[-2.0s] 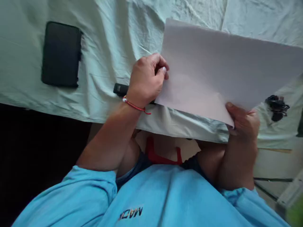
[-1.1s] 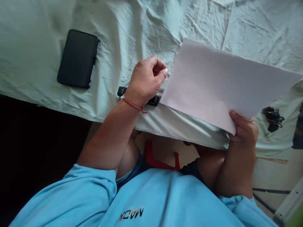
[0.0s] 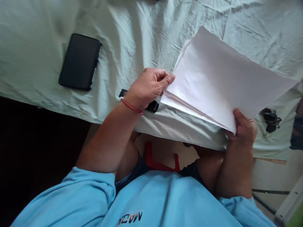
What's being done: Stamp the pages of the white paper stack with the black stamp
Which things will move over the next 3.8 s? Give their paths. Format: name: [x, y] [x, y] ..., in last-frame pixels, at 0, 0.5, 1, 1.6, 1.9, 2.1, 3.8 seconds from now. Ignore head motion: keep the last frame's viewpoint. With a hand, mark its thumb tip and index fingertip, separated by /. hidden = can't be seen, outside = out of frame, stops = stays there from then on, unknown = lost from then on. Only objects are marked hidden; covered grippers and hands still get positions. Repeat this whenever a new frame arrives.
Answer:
left hand: [175, 78]/[167, 89] [181, 86]/[168, 89] [181, 82]/[168, 92] [180, 101]/[176, 97] [180, 95]/[171, 101] [181, 88]/[170, 100] [175, 87]/[172, 94]

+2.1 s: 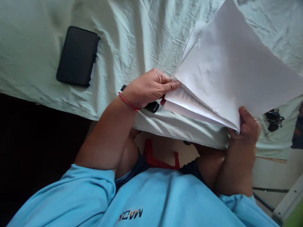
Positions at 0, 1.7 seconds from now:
left hand: [183, 85]/[171, 97] [177, 84]/[173, 91]

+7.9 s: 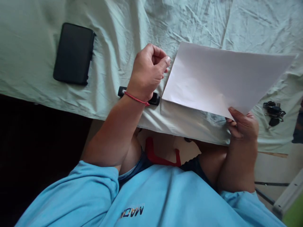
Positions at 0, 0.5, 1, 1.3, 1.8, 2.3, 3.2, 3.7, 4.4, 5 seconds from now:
white paper stack: [220, 79] [222, 72] [220, 72] [218, 76] [214, 78] [216, 81] [227, 72] [224, 75] [231, 72] [233, 69]
left hand: [170, 57]/[165, 58] [169, 56]/[165, 59] [168, 55]/[166, 58] [169, 55]/[166, 58] [169, 57]/[166, 59] [176, 70]/[174, 73] [179, 69]/[173, 68] unknown
right hand: [227, 108]/[232, 106] [225, 106]/[229, 104] [223, 106]/[226, 104] [222, 107]/[226, 105] [220, 108]/[224, 107] [221, 107]/[224, 107] [239, 106]/[241, 104] [236, 105]/[239, 103] [242, 105]/[245, 103] [245, 105]/[249, 103]

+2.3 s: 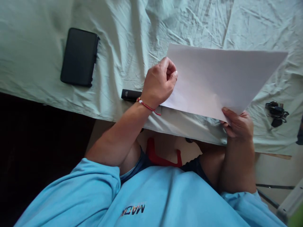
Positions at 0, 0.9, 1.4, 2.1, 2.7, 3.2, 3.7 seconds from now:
white paper stack: [217, 81] [227, 72] [225, 75] [231, 72] [233, 69] stops
right hand: [221, 107]/[225, 107] [240, 106]/[243, 104] [237, 105]/[240, 103] [243, 105]/[247, 103] [246, 105]/[250, 103] stops

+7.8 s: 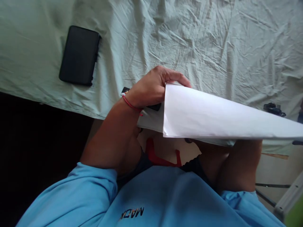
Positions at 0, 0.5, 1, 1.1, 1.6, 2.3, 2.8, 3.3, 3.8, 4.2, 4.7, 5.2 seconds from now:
white paper stack: [223, 115] [224, 96] [218, 85] [217, 85] [214, 89] [214, 87] [212, 88] [215, 86] [215, 86] [213, 87] stops

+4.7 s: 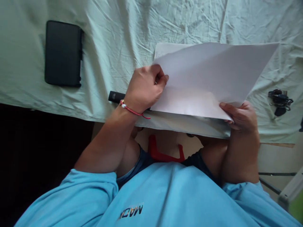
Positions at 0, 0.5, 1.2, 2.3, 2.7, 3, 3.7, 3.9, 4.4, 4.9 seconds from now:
white paper stack: [209, 79] [211, 78] [217, 75] [216, 80] [217, 79] [218, 76] [218, 78] [219, 76] [220, 75] [222, 72]
right hand: [218, 105]/[225, 107] [218, 103]/[223, 99] [227, 105]/[233, 101] [238, 95]/[239, 93] [239, 95]/[241, 93] [238, 95]/[240, 93] [239, 95]/[241, 92] [239, 94]/[241, 92] [240, 94]/[241, 93] [243, 94]/[244, 91]

